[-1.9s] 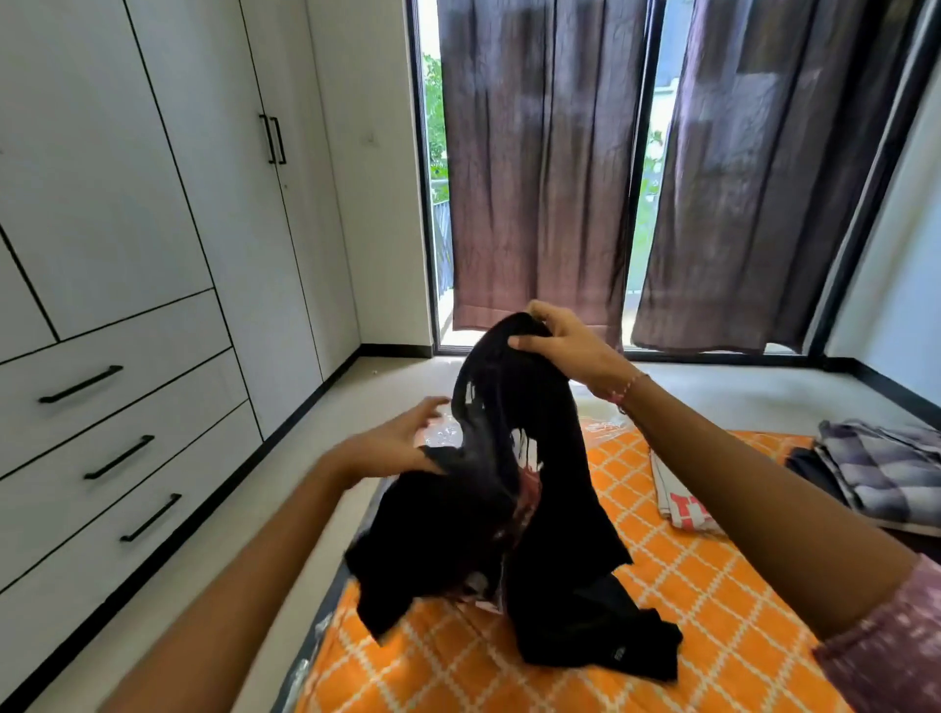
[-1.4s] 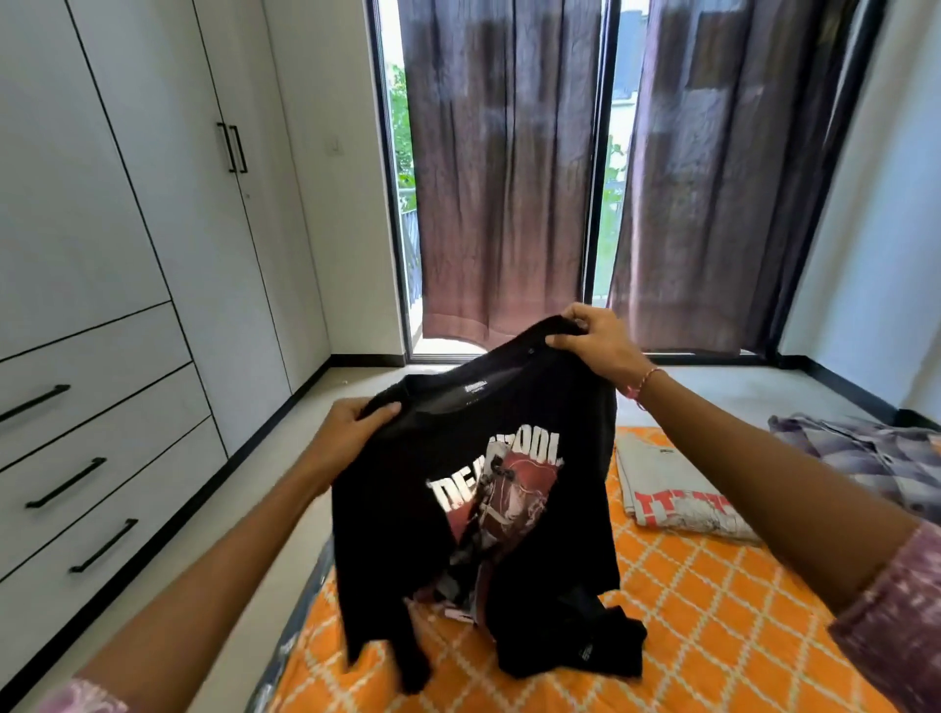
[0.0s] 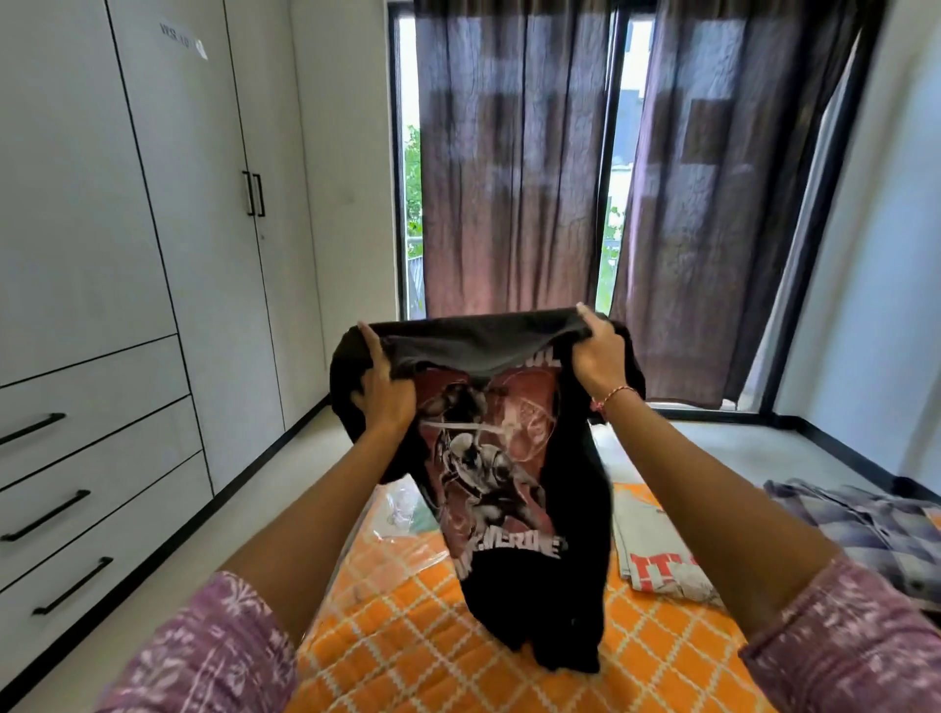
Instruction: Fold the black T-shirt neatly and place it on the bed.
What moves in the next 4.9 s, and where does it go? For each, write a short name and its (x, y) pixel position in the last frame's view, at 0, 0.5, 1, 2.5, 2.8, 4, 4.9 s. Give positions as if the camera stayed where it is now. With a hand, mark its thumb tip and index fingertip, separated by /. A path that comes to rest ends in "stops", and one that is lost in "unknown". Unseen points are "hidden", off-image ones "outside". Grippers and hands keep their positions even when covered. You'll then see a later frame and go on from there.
black Deadpool T-shirt: (500, 463) (487, 464) (455, 452) (467, 644) (469, 681) (471, 668) (520, 700)
left hand: (412, 357)/(364, 315) (406, 390)/(426, 402) (410, 325)/(425, 331) outside outside outside (335, 701)/(268, 700)
right hand: (589, 327)/(589, 297) (571, 366)/(564, 365) (507, 331)/(501, 324) outside outside (692, 684)/(716, 682) outside/(438, 702)

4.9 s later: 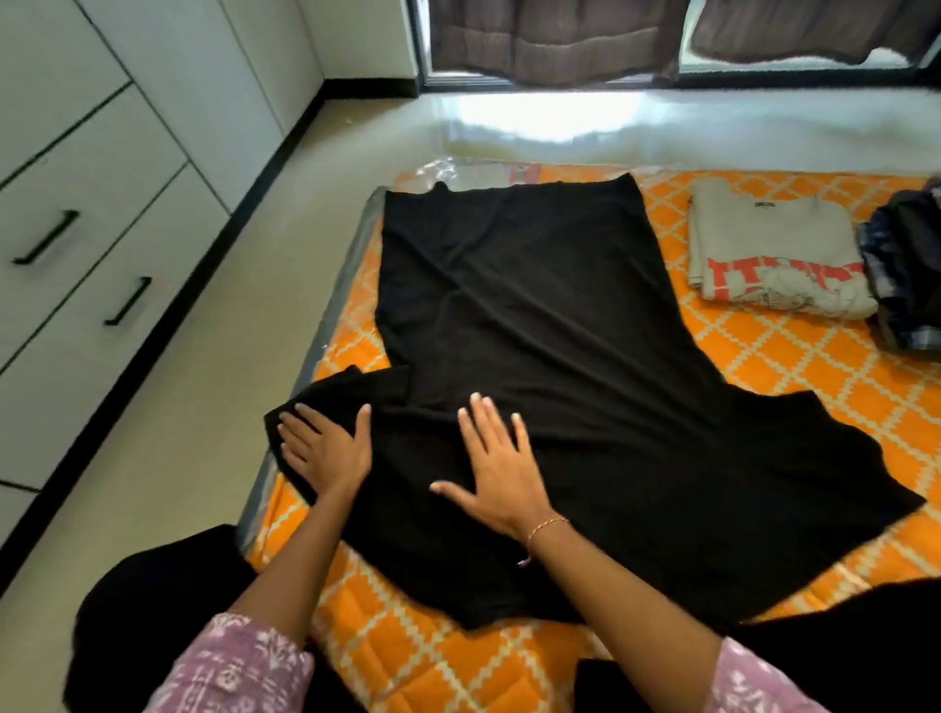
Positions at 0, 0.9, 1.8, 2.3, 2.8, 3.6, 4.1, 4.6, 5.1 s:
black Deadpool T-shirt: (551, 404) (530, 393) (509, 413) (547, 416) (544, 420) (541, 418) (548, 416) (564, 407) (573, 412)
left hand: (361, 408)/(297, 406) (347, 409)/(331, 412) (441, 446)/(396, 362) (444, 532)/(446, 486) (445, 553)/(448, 559) (425, 387)/(430, 390) (454, 441)/(413, 402) (412, 548)/(413, 489) (504, 578)/(516, 540)
right hand: (435, 481)/(464, 410) (398, 436)/(409, 388) (420, 379)/(395, 409) (478, 411)/(483, 430) (470, 429)/(475, 450) (500, 519)/(523, 522) (517, 449)/(531, 453) (525, 416)/(535, 414) (567, 424)/(580, 411)

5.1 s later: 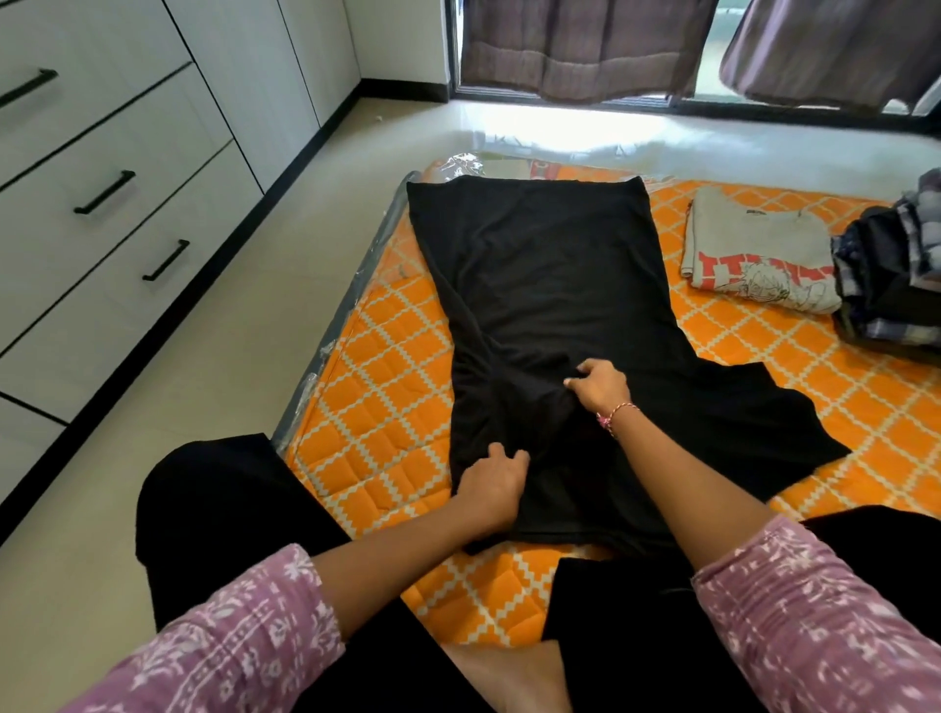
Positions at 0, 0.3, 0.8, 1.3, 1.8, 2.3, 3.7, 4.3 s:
black Deadpool T-shirt: (573, 360) (582, 364) (574, 355) (560, 283) (566, 286) (561, 297) (583, 367) (579, 371)
left hand: (504, 486)/(516, 460) (543, 424)/(535, 408) (467, 338)/(447, 315) (446, 222)/(445, 221) (472, 193)/(459, 197) (484, 173)/(472, 180) (492, 403)/(478, 411) (462, 430)/(444, 439)
right hand: (567, 375)/(579, 367) (590, 375)/(607, 355) (533, 348)/(554, 324) (455, 198)/(451, 213) (516, 195)/(513, 185) (532, 189)/(559, 168) (597, 364)/(596, 374) (615, 413)/(625, 415)

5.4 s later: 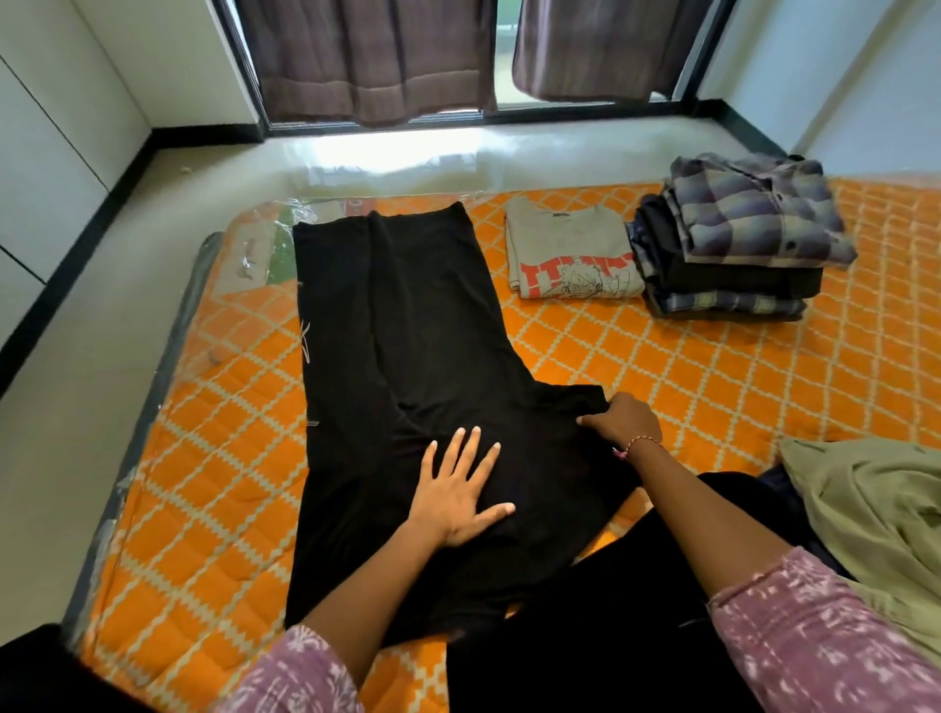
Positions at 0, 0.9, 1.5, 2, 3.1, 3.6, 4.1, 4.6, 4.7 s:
black Deadpool T-shirt: (426, 419) (380, 427) (380, 435) (389, 413) (382, 344) (387, 369) (372, 384) (374, 432) (378, 434)
left hand: (509, 495)/(491, 440) (329, 468)/(334, 470) (372, 489)/(353, 444) (405, 389)/(395, 350) (352, 273)/(352, 262) (373, 320)/(366, 331) (375, 363)/(373, 372) (360, 439)/(365, 444) (357, 460)/(362, 470)
right hand: (573, 416)/(599, 421) (327, 527)/(346, 488) (386, 504)/(401, 466) (418, 360)/(438, 341) (399, 224)/(402, 210) (405, 292)/(404, 277) (358, 418)/(363, 379) (366, 507)/(386, 446) (367, 537)/(378, 469)

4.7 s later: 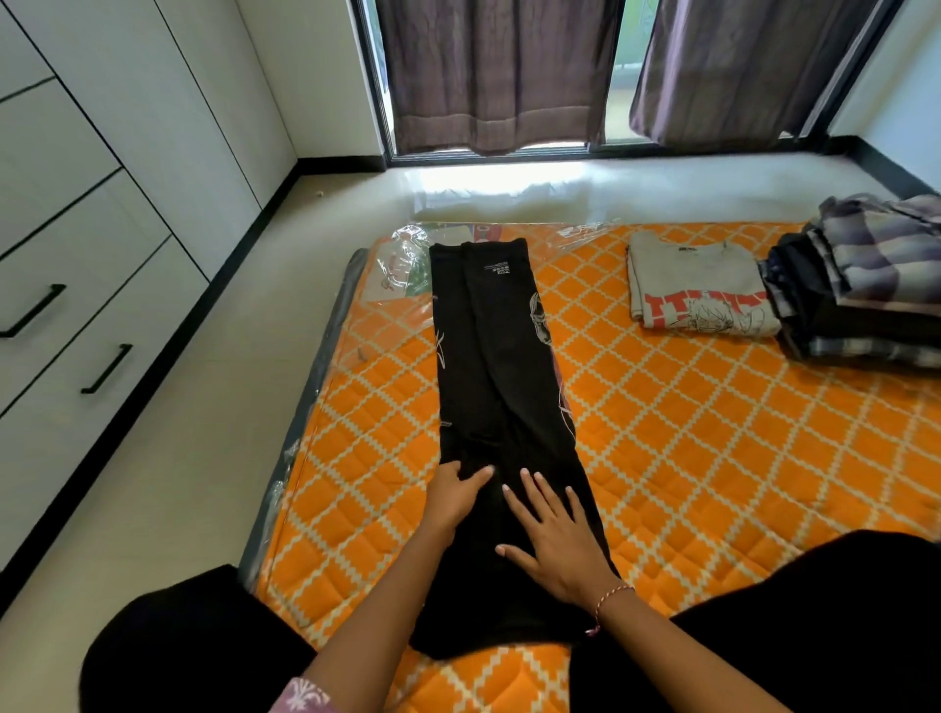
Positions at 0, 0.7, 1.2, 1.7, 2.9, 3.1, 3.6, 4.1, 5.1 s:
black Deadpool T-shirt: (510, 441) (516, 459) (495, 362) (487, 308) (505, 412) (510, 435) (515, 475) (519, 408) (499, 403)
left hand: (490, 463)/(491, 472) (510, 522)/(486, 468) (453, 329)/(430, 315) (447, 272)/(441, 270) (436, 437)/(454, 408) (430, 472)/(433, 425) (462, 581)/(486, 522) (465, 400)/(473, 405) (451, 414)/(444, 430)
right hand: (496, 536)/(507, 474) (524, 560)/(528, 500) (525, 316)/(543, 303) (518, 248)/(525, 258) (569, 405)/(549, 376) (589, 449)/(571, 406) (584, 592)/(540, 526) (557, 377)/(547, 386) (548, 401)/(554, 427)

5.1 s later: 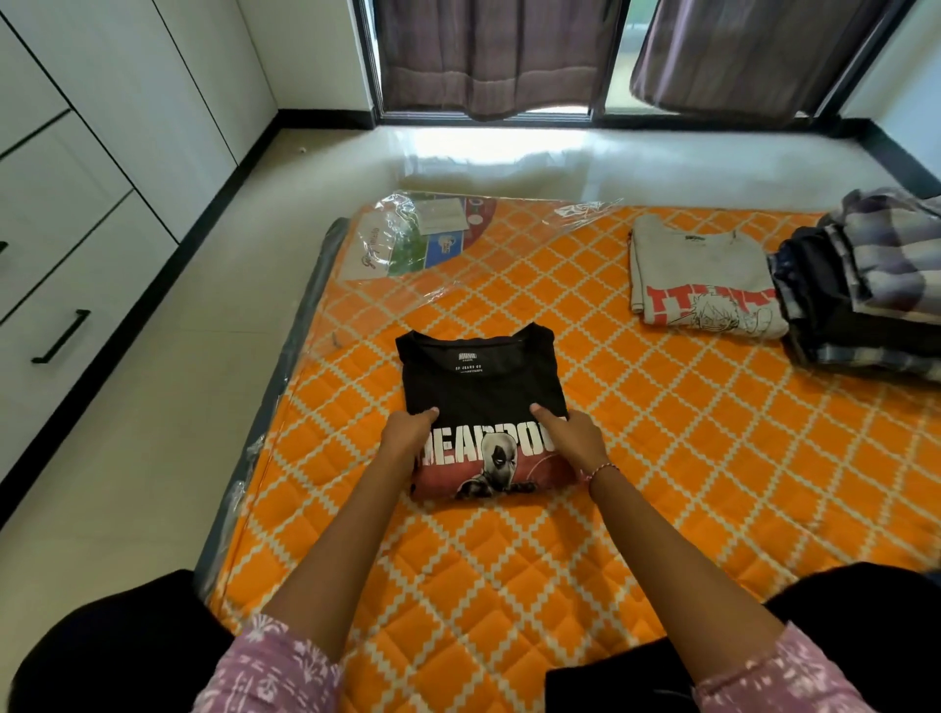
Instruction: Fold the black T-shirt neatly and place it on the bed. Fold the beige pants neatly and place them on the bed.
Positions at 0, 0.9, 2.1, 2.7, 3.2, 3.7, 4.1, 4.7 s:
black Deadpool T-shirt: (485, 416) (715, 238) (753, 280) stops
beige pants: hidden hidden outside outside outside (661, 443) (491, 490) (448, 445)
left hand: (432, 411)/(424, 426) (659, 253)/(644, 225) outside outside (908, 256)/(928, 270) (495, 424)/(503, 399) (364, 186)/(406, 234) (381, 219)/(408, 217)
right hand: (538, 401)/(542, 428) (742, 258)/(740, 241) outside outside outside (804, 242)/(774, 230) (527, 257)/(484, 220) (511, 242)/(477, 274)

